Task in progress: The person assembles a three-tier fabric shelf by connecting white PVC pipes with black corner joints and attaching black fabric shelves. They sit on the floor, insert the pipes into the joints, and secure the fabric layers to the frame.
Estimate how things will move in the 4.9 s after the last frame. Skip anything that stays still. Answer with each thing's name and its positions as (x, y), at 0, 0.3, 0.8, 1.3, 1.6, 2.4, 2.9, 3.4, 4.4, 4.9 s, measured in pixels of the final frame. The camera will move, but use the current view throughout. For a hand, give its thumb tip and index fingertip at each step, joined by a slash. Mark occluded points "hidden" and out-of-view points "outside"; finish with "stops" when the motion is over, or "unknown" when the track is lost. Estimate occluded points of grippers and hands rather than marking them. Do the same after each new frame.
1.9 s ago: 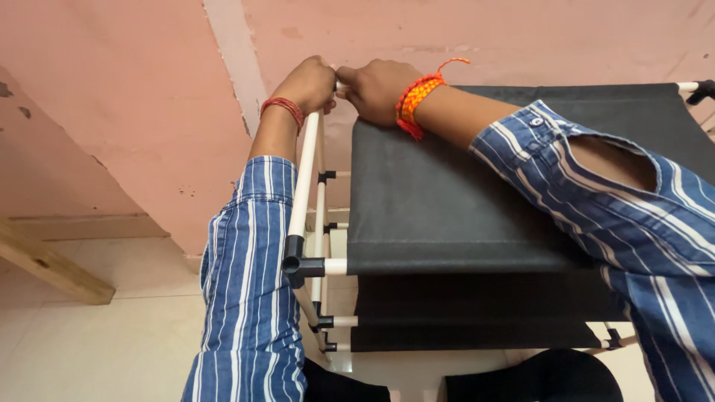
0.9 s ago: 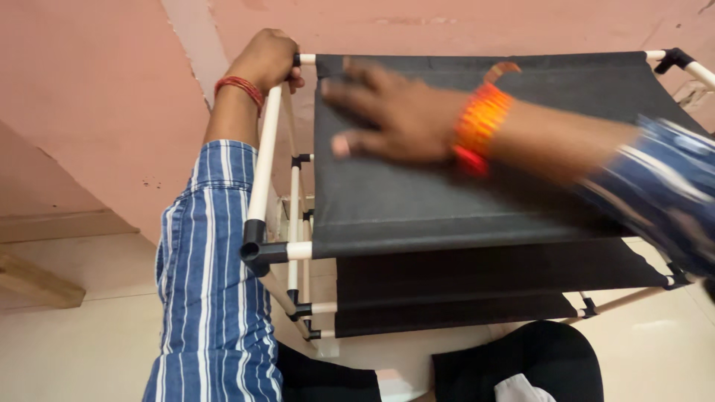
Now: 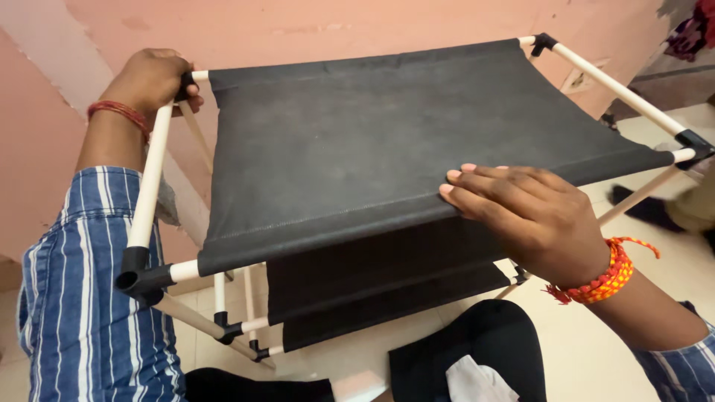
white pipe rack with black fabric shelves: (391, 218) (398, 208) (395, 212) (395, 211) (395, 212) (395, 214) (395, 211) (403, 207) (338, 226) (361, 223)
black fabric shelf panel with two pipes: (391, 145) (398, 142) (396, 144) (397, 144) (397, 145) (397, 147) (395, 141) (396, 134) (370, 131) (388, 134)
left hand: (182, 62)/(193, 73) (187, 57)/(195, 69) (179, 59)/(193, 71) (179, 59)/(192, 72) (182, 58)/(192, 70) (204, 55)/(196, 81) (197, 52)/(193, 73) (53, 166)/(47, 141) (166, 296)/(128, 253) (146, 296)/(103, 260)
right hand: (467, 206)/(444, 184) (496, 199)/(474, 182) (458, 207)/(465, 179) (458, 210)/(468, 182) (459, 211)/(468, 182) (456, 212)/(466, 184) (455, 218)/(468, 181) (433, 220)/(460, 176) (329, 233)/(315, 229) (348, 240)/(338, 233)

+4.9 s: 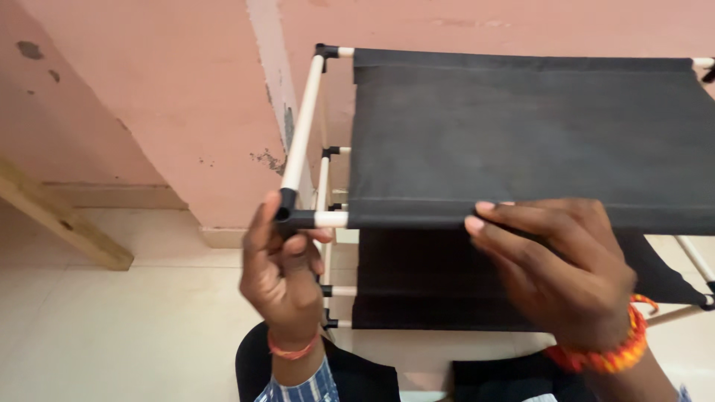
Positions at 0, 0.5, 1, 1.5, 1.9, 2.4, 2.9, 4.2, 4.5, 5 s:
white pipe rack with black fabric shelves: (497, 218) (510, 219) (497, 224) (487, 237) (470, 240) (476, 228) (468, 217) (476, 221) (480, 204) (474, 204)
left hand: (290, 233)/(268, 195) (272, 247)/(286, 214) (308, 244)/(308, 241) (294, 250)/(291, 251) (284, 271)/(277, 256) (276, 289)/(289, 291) (312, 290)/(306, 285) (320, 284)/(316, 276) (323, 286)/(315, 274) (317, 311)/(320, 278)
right hand: (477, 230)/(476, 220) (468, 360)/(464, 340) (481, 397)/(469, 378) (500, 391)/(482, 379) (643, 333)/(639, 328) (685, 277)/(658, 267) (598, 294)/(605, 288) (612, 295)/(594, 298) (615, 297)/(607, 295) (605, 298)/(598, 290)

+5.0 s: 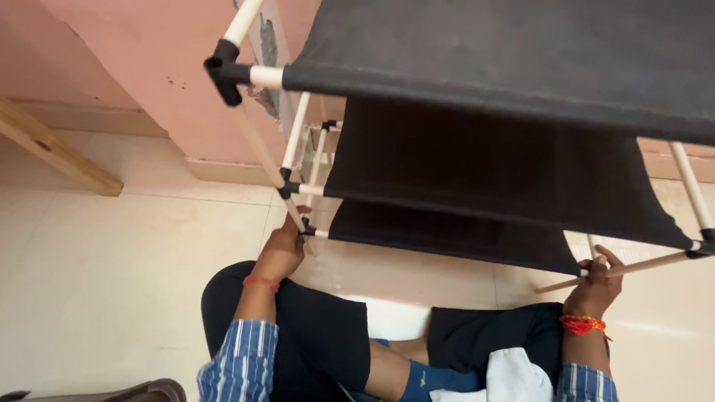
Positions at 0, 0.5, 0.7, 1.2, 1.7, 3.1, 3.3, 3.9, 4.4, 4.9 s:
white pipe rack with black fabric shelves: (475, 145) (492, 126) (490, 133) (488, 139) (492, 131) (456, 157) (454, 152) (435, 162) (449, 156) (476, 158)
left hand: (300, 241)/(306, 210) (309, 216)/(301, 195) (317, 221)/(309, 210) (334, 225)/(328, 223) (331, 231)/(326, 226) (309, 223)/(308, 213) (315, 226)/(297, 211) (300, 250)/(292, 247) (312, 231)/(296, 212) (305, 229)/(306, 220)
right hand: (603, 257)/(599, 249) (606, 258)/(607, 248) (608, 258)/(608, 248) (606, 255)/(604, 249) (607, 261)/(619, 254) (592, 243)/(582, 241) (578, 253)/(604, 234) (566, 261)/(571, 258) outside outside

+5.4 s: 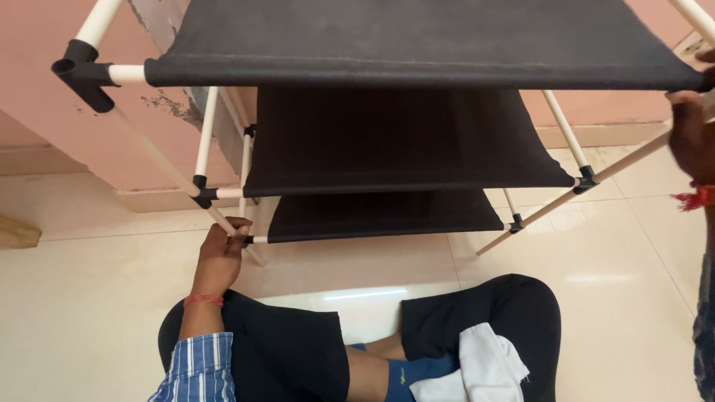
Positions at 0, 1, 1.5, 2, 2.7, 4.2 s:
white pipe rack with black fabric shelves: (391, 134) (387, 126) (392, 126) (390, 115) (414, 135) (406, 160)
black fabric shelf panel with two pipes: (408, 22) (383, 33) (383, 36) (387, 39) (388, 51) (391, 68)
left hand: (245, 226)/(247, 225) (248, 222)/(244, 226) (250, 220)/(243, 223) (251, 221)/(248, 223) (255, 219)/(254, 221) (170, 68)/(135, 17)
right hand: (644, 98)/(681, 66) (633, 80)/(651, 58) (631, 87)/(638, 56) (629, 72)/(664, 34) (547, 139)/(548, 93) (461, 148)/(479, 101)

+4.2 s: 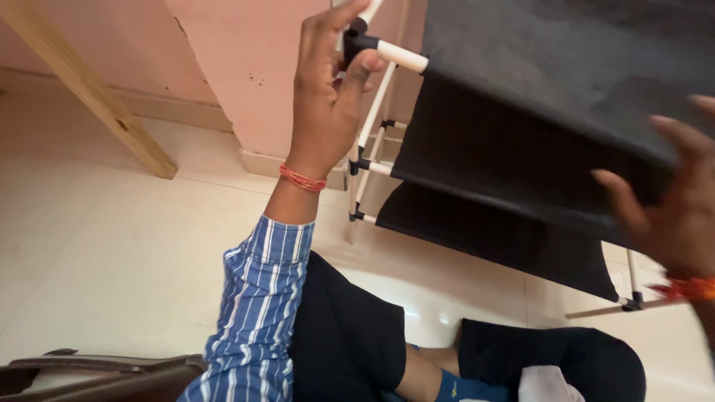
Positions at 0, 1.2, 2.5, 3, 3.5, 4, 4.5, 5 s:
black fabric shelf panel with two pipes: (581, 84) (563, 82) (623, 92) (627, 90) (641, 91) (648, 73) (616, 63) (600, 76)
left hand: (374, 53)/(360, 6) (339, 86)/(317, 56) (456, 151)/(467, 139) (427, 116)/(378, 73) (415, 101)/(402, 80) (370, 83)/(369, 92) (421, 125)/(408, 109) (421, 132)/(413, 106)
right hand: (616, 178)/(662, 133) (403, 176)/(410, 153) outside outside outside outside outside outside

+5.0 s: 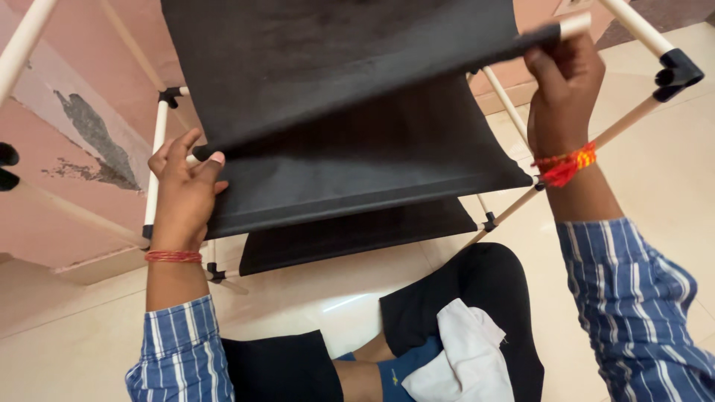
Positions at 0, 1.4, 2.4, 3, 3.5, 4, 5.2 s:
black fabric shelf panel with two pipes: (335, 50) (362, 78) (340, 61) (300, 62) (300, 62) (313, 59) (352, 87)
left hand: (220, 157)/(201, 131) (205, 130)/(173, 107) (222, 155)/(190, 133) (262, 194)/(217, 160) (317, 241)/(298, 219) (317, 253)/(297, 230) (306, 246)/(289, 225)
right hand: (528, 53)/(533, 45) (533, 108)/(558, 85) (459, 128)/(490, 103) (445, 120)/(482, 84) (199, 22)/outside outside outside

